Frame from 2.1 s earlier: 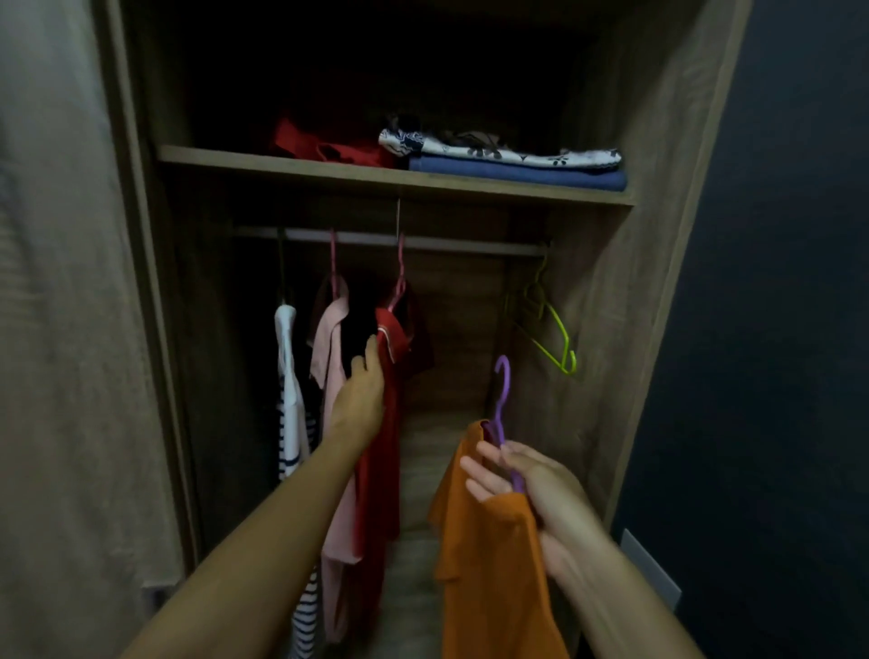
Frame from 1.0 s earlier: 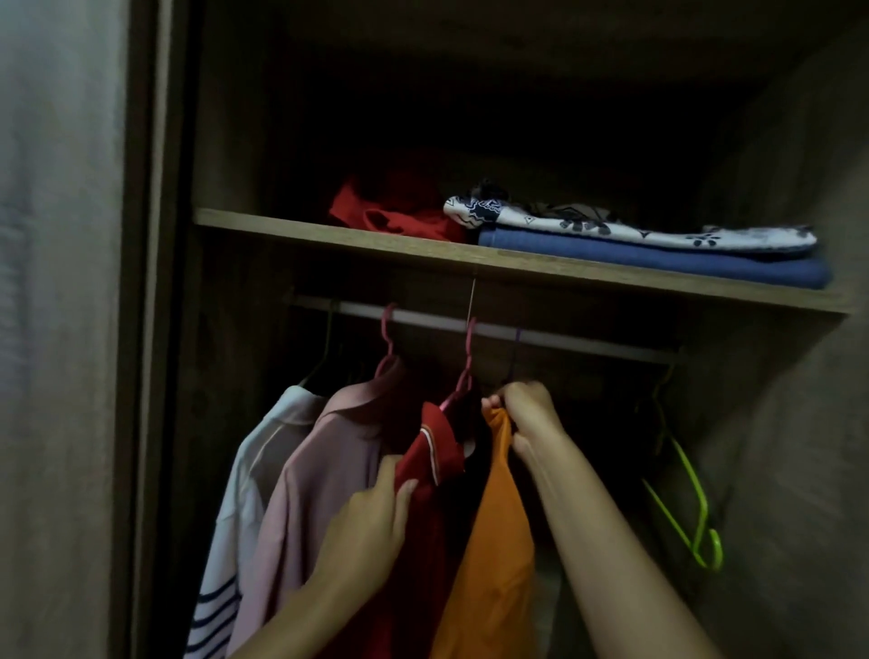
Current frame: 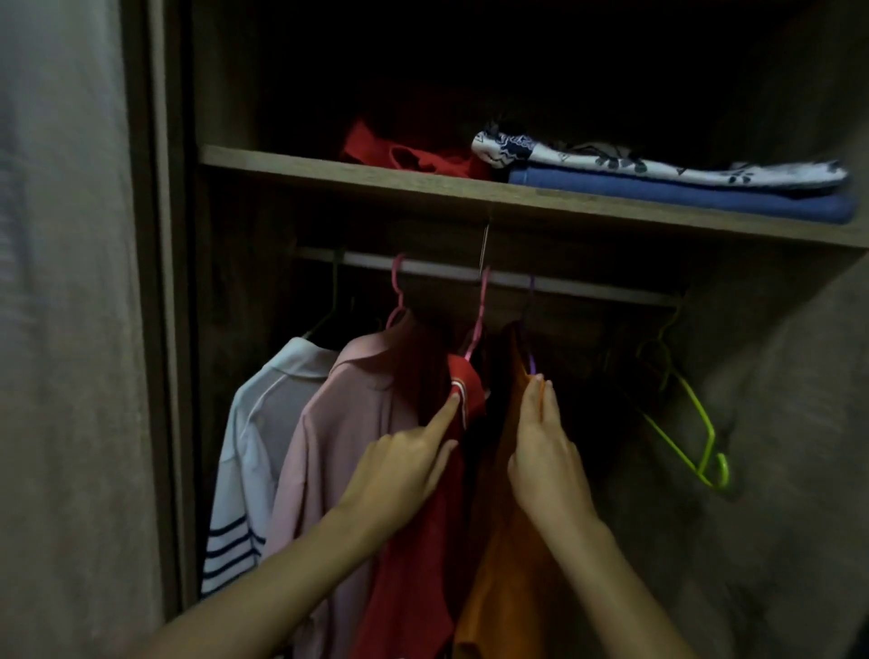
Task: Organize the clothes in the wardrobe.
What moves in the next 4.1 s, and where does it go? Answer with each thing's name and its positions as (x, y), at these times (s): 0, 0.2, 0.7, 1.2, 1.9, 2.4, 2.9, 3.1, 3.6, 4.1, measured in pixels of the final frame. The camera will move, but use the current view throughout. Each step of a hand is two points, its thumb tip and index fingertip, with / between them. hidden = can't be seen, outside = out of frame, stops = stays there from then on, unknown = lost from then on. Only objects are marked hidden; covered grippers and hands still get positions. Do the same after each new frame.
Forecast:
orange shirt on purple hanger: (505, 557) (542, 409) stops
red polo shirt with yellow trim: (410, 152) (410, 152) (398, 137) (383, 131) (355, 141) (350, 486) (478, 622) outside outside (439, 651)
red polo shirt with white trim: (424, 537) (425, 474) (539, 485) stops
left hand: (457, 434)/(461, 378) (458, 407)/(461, 360) (379, 92)/(380, 69) (378, 89)/(340, 82) (335, 68)/(316, 66) (344, 352)/(335, 392) (421, 375)/(424, 383) (428, 399)/(441, 411) (280, 425)/(329, 358) (398, 428)/(380, 424)
right hand: (520, 444)/(539, 366) (510, 373)/(539, 315) (400, 124)/(404, 110) (391, 150)/(409, 138) (372, 161)/(382, 100) (371, 448)/(399, 419) (509, 481)/(509, 477) (546, 515)/(564, 458) (577, 498)/(551, 501) (604, 460)/(564, 477)

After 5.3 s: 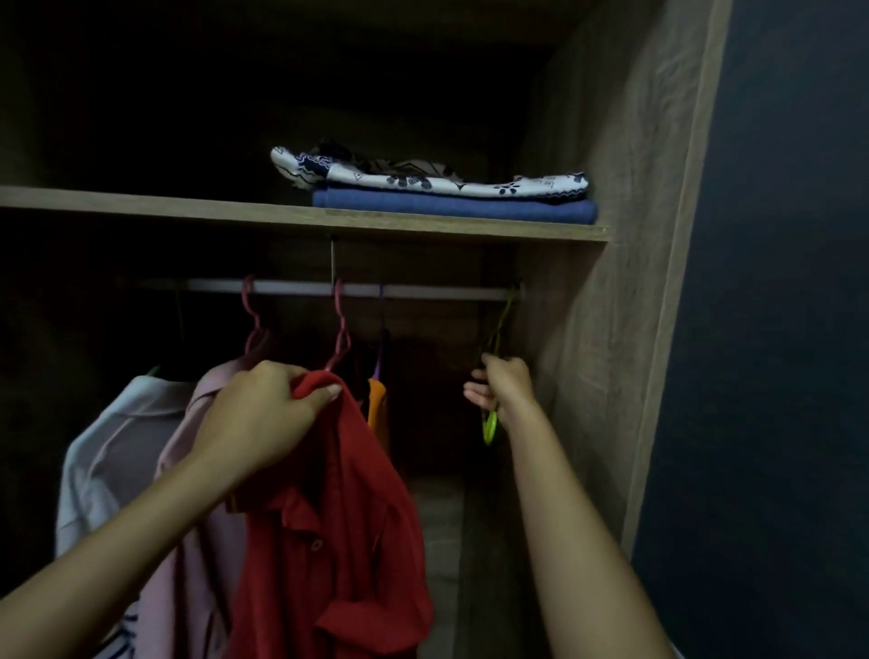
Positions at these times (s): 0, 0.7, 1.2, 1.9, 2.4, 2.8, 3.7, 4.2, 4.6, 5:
red polo shirt with yellow trim: (333, 537) (296, 576) outside outside outside outside outside outside outside outside
lime green hanger: (493, 387) (460, 422) (353, 557) (208, 602) (199, 572) (307, 614) (383, 521) (416, 491) (482, 483) (502, 438)
left hand: (336, 382)/(327, 385) (305, 381)/(299, 385) (243, 452)/(218, 488) (218, 524)/(207, 551) (198, 542)/(185, 574) (138, 544)/(136, 567) outside/(223, 635) (319, 645)/(295, 589) outside (375, 450)/(377, 445)
right hand: (483, 360)/(488, 362) (452, 381)/(432, 372) (341, 475)/(345, 500) (278, 524)/(245, 561) (275, 526)/(248, 547) (317, 591)/(312, 599) (326, 522)/(330, 545) (321, 521)/(355, 510) (384, 552)/(441, 491) (469, 503)/(470, 458)

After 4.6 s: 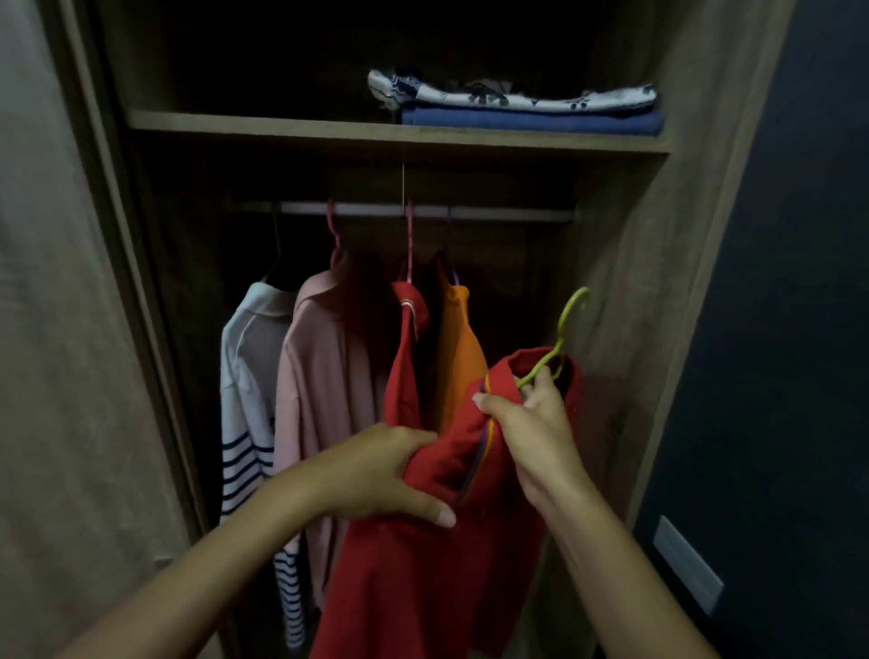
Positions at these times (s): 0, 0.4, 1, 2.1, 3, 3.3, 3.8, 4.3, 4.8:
orange shirt on purple hanger: (456, 374) (456, 374) (463, 386) (445, 436) (452, 416) stops
red polo shirt with yellow trim: (448, 537) (531, 490) (518, 382) (502, 418) (489, 405) stops
lime green hanger: (546, 360) (562, 329) (512, 246) (504, 269) (468, 263) (468, 263) (468, 263) (468, 263) hidden
wooden sliding wardrobe door: (68, 360) (68, 360) hidden hidden outside outside outside outside (181, 422)
left hand: (459, 514)/(449, 471) (466, 327)/(462, 329) (441, 331)/(443, 272) (416, 372)/(431, 303) (65, 374)/(57, 317) (66, 391)/(49, 330) (96, 377)/(73, 322) (186, 373)/(171, 321) (345, 375)/(337, 325)
right hand: (472, 402)/(511, 368) (534, 376)/(534, 344) (502, 280)/(492, 270) (520, 373)/(542, 309) (108, 588)/(122, 524) (70, 567)/(70, 506) (125, 533)/(130, 482) (203, 528)/(211, 478) (348, 521)/(355, 476)

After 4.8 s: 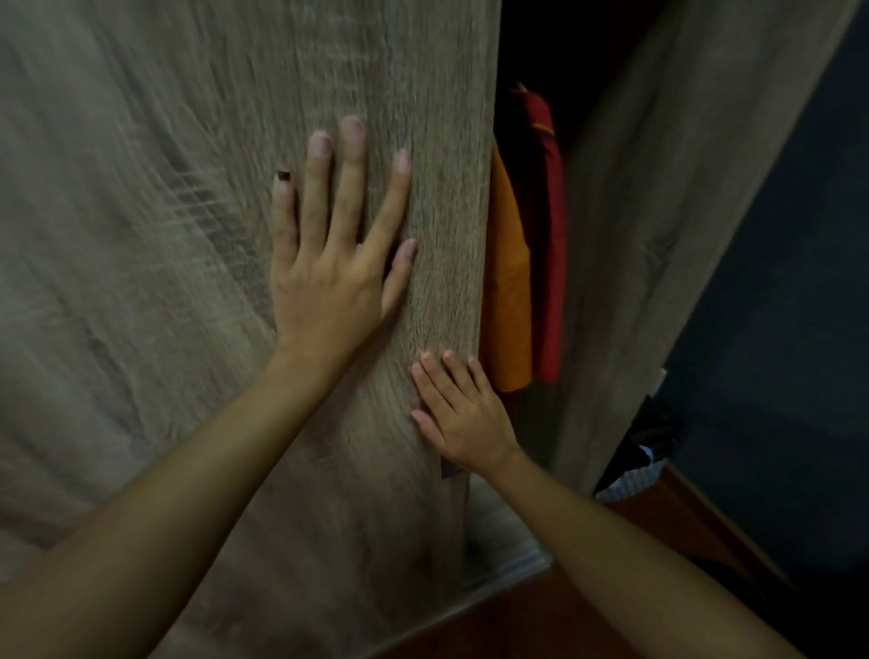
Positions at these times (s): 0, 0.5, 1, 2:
wooden sliding wardrobe door: (251, 326) (421, 289) (478, 289) (506, 273)
left hand: (407, 228)/(390, 148) (584, 193)/(586, 124) (659, 180)/(667, 117) (683, 174)/(698, 110)
right hand: (416, 405)/(421, 357) (529, 367)/(550, 316) (576, 350)/(611, 301) (603, 342)/(638, 293)

